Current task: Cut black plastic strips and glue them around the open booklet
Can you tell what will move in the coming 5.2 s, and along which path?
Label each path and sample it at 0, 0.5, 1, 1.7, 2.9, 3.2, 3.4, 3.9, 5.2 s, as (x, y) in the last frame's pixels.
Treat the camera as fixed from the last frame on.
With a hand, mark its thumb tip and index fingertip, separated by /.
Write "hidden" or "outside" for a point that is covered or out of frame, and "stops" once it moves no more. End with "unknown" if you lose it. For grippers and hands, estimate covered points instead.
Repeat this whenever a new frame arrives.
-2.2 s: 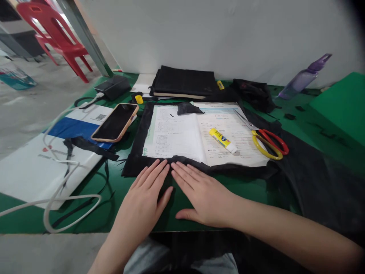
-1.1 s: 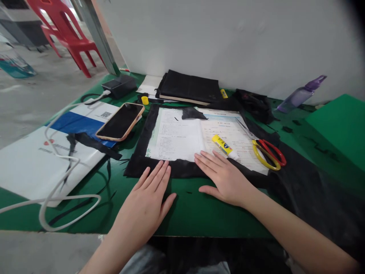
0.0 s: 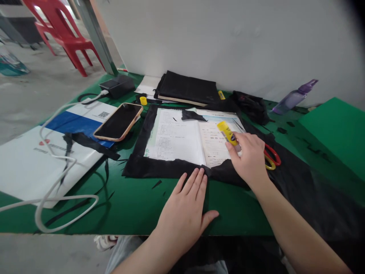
yellow glue stick: (229, 135) (196, 135) (198, 135) (189, 142) (197, 139) (190, 144) (184, 147) (177, 159) (177, 158)
black plastic cover sheet: (194, 170) (190, 171) (190, 170) (190, 169) (190, 171) (191, 172) (189, 173) (182, 179) (183, 179)
left hand: (219, 213)/(210, 178) (181, 182)/(182, 177) (176, 165)/(178, 158) (172, 172)/(175, 174) (176, 167)/(177, 165) (171, 177)/(174, 169) (170, 180)/(172, 169) (167, 181)/(168, 172) (167, 181)/(169, 170)
right hand: (228, 145)/(229, 137) (186, 142)/(192, 139) (191, 136)/(194, 138) (181, 146)/(183, 142) (197, 134)/(192, 139) (185, 142)/(184, 145) (179, 150)/(178, 150) (171, 168)/(176, 165) (173, 168)/(176, 166)

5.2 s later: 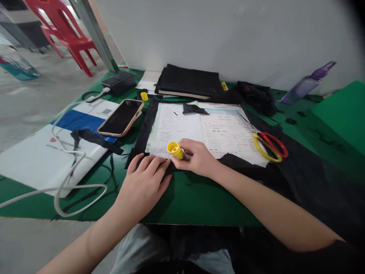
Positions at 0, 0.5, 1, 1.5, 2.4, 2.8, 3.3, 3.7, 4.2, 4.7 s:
yellow glue stick: (177, 151) (205, 132) (180, 152) (185, 142) (190, 137) (189, 137) (190, 138) (191, 137) (191, 136) (247, 118)
black plastic cover sheet: (184, 172) (190, 163) (180, 169) (184, 165) (191, 165) (190, 165) (190, 165) (190, 165) (184, 159) (201, 165)
left hand: (168, 173)/(170, 164) (167, 173)/(170, 156) (168, 173)/(168, 156) (167, 172)/(168, 156) (193, 183)/(187, 159) (189, 181)/(185, 158) (190, 181)/(186, 156) (191, 183)/(186, 157) (202, 204)/(199, 170) (201, 201)/(201, 169)
right hand: (173, 161)/(175, 159) (197, 135)/(194, 127) (175, 160)/(171, 142) (180, 148)/(177, 136) (183, 139)/(183, 130) (183, 142)/(182, 130) (182, 143)/(183, 131) (184, 141)/(183, 131) (185, 139)/(184, 130) (236, 123)/(240, 105)

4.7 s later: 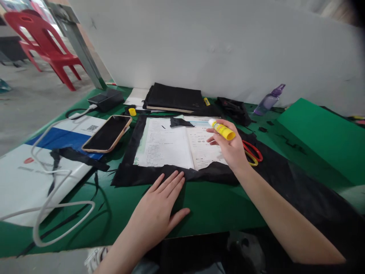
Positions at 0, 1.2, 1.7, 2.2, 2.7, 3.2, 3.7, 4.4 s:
yellow glue stick: (222, 130) (206, 149) (204, 147) (206, 141) (206, 139) stops
right hand: (214, 135)/(216, 120) (208, 153)/(205, 146) (202, 152)/(198, 144) (207, 149)/(200, 137) (209, 148)/(197, 136) (213, 143)/(203, 132) (212, 143)/(200, 137) (213, 147)/(205, 153)

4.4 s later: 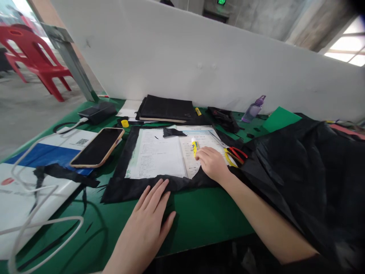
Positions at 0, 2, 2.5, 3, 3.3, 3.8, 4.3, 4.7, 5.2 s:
yellow glue stick: (195, 148) (196, 149) (196, 149) (195, 147) (199, 147) (207, 151) (209, 152) (212, 152) (212, 151)
left hand: (174, 212)/(172, 192) (135, 213)/(134, 199) unknown
right hand: (204, 156)/(197, 162) (246, 145)/(243, 142) (223, 143)/(221, 139) (209, 160)/(194, 157) (208, 159)/(204, 160) (213, 156)/(210, 149) (213, 158)/(208, 148) (213, 155)/(212, 146) (211, 155)/(213, 154)

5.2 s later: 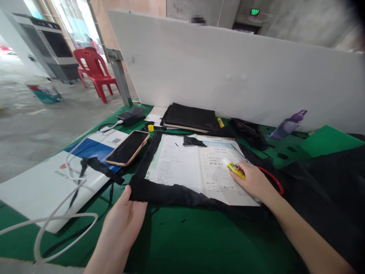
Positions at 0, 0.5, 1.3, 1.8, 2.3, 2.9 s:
yellow glue stick: (235, 169) (241, 163) (270, 158) (272, 159) stops
black plastic cover sheet: (194, 198) (197, 199) (203, 200) (203, 200) (201, 200) (200, 200)
left hand: (131, 183)/(143, 173) (131, 199)/(138, 179) (193, 232)/(199, 201) (194, 235)/(201, 204) (196, 233)/(202, 203) (208, 165)/(205, 156)
right hand: (233, 172)/(235, 171) (239, 167)/(241, 165) (267, 160)/(271, 156) unknown

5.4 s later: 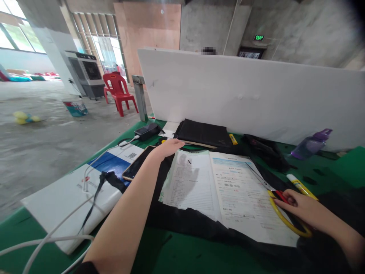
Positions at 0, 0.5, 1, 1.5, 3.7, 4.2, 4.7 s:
scissors with red and yellow handles: (279, 199) (279, 200) (278, 198) hidden (305, 216) (296, 203) (295, 208)
black plastic cover sheet: (214, 230) (214, 230) (213, 229) (214, 230) (219, 249) stops
open booklet: (214, 186) (214, 187) (214, 187) (213, 186) (198, 185) stops
left hand: (184, 144)/(183, 144) (178, 130)/(179, 130) (172, 162)/(163, 158) (167, 162)/(159, 156) (249, 224)/(237, 200) (247, 223)/(236, 201) (242, 218)/(238, 203)

